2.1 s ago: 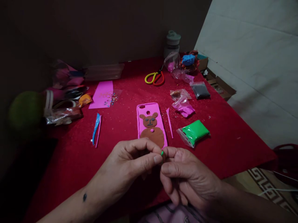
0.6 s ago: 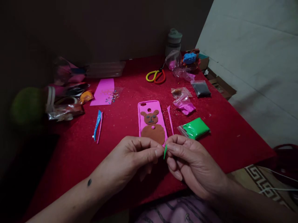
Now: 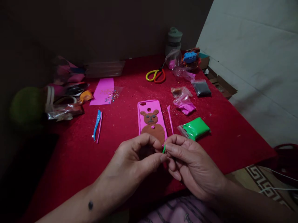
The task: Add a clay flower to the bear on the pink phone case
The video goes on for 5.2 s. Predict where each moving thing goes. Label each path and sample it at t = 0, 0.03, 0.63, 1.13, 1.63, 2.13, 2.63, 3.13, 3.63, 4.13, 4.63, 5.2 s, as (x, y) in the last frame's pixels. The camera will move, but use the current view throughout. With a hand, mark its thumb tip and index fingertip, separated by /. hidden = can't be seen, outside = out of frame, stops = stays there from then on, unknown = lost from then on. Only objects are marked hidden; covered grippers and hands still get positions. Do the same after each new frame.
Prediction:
thin green clay stem: (164, 149) (164, 149) (152, 139) (149, 134) (151, 131) (152, 130) (151, 131) (152, 130) (153, 131) (152, 132) stops
left hand: (171, 154)/(163, 153) (170, 153)/(163, 154) (153, 142)/(149, 147) (147, 137)/(146, 141) (151, 132)/(150, 139) (153, 131)/(152, 137) (151, 132)/(151, 137) (150, 132)/(150, 137) (150, 130)/(151, 132) (150, 131)/(153, 130) (142, 133)/(144, 133) (148, 147)/(151, 133)
right hand: (165, 144)/(166, 149) (164, 144)/(166, 149) (196, 132)/(198, 139) (169, 117)/(166, 123) (172, 117)/(171, 124) (174, 117)/(171, 124) (173, 116)/(171, 123) (173, 116)/(172, 124) (173, 116)/(173, 123) (174, 116)/(173, 124) (175, 119)/(171, 128) (164, 133)/(156, 134)

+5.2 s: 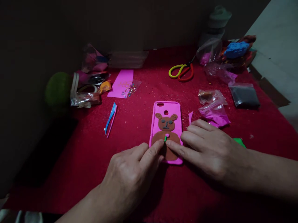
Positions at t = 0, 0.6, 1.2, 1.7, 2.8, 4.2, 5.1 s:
pink sculpting tool: (190, 121) (190, 121) (190, 121) (190, 121) (190, 121) (190, 121) (145, 119)
left hand: (158, 158)/(164, 143) (154, 158)/(163, 143) (153, 156)/(158, 144) (157, 166)/(168, 150) (153, 162)/(163, 157) unknown
right hand: (182, 151)/(171, 145) (181, 149)/(170, 143) (179, 146)/(165, 138) (180, 147)/(168, 142) (178, 153)/(168, 150) (194, 128)/(189, 131) unknown

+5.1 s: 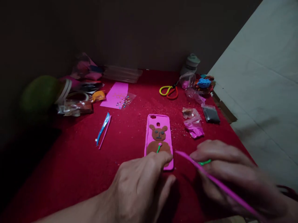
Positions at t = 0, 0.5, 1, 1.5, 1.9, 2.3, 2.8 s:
pink sculpting tool: (148, 128) (117, 126) (139, 120) (144, 152) (152, 156) stops
left hand: (169, 176)/(173, 167) (150, 139)/(152, 145) (149, 131)/(152, 133) (148, 153)/(159, 152) (150, 155)/(160, 151) stops

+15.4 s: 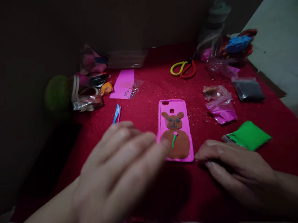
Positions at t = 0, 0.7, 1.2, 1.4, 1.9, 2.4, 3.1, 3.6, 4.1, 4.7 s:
pink sculpting tool: hidden (144, 104) (142, 113) stops
bag of green clay: (248, 136) (248, 136) (247, 147) (250, 150) (249, 175) (246, 185) (247, 188) (243, 183) (255, 168) (256, 148)
left hand: (134, 167)/(144, 149) (138, 117)/(146, 105) (141, 117)/(144, 107) (141, 115)/(144, 105) (222, 190)/(239, 201) (217, 178)/(225, 171) (217, 180)/(218, 185) (232, 179)/(226, 188) (224, 173)/(218, 177) (236, 210)/(225, 208)
right hand: (208, 158)/(196, 163) (257, 132)/(245, 132) (255, 150)/(232, 131) (246, 156)/(235, 139) (243, 178)/(242, 166) (234, 183)/(240, 175) (235, 184)/(243, 175) (232, 182)/(243, 171) (237, 165)/(257, 136) (282, 143)/(290, 121)

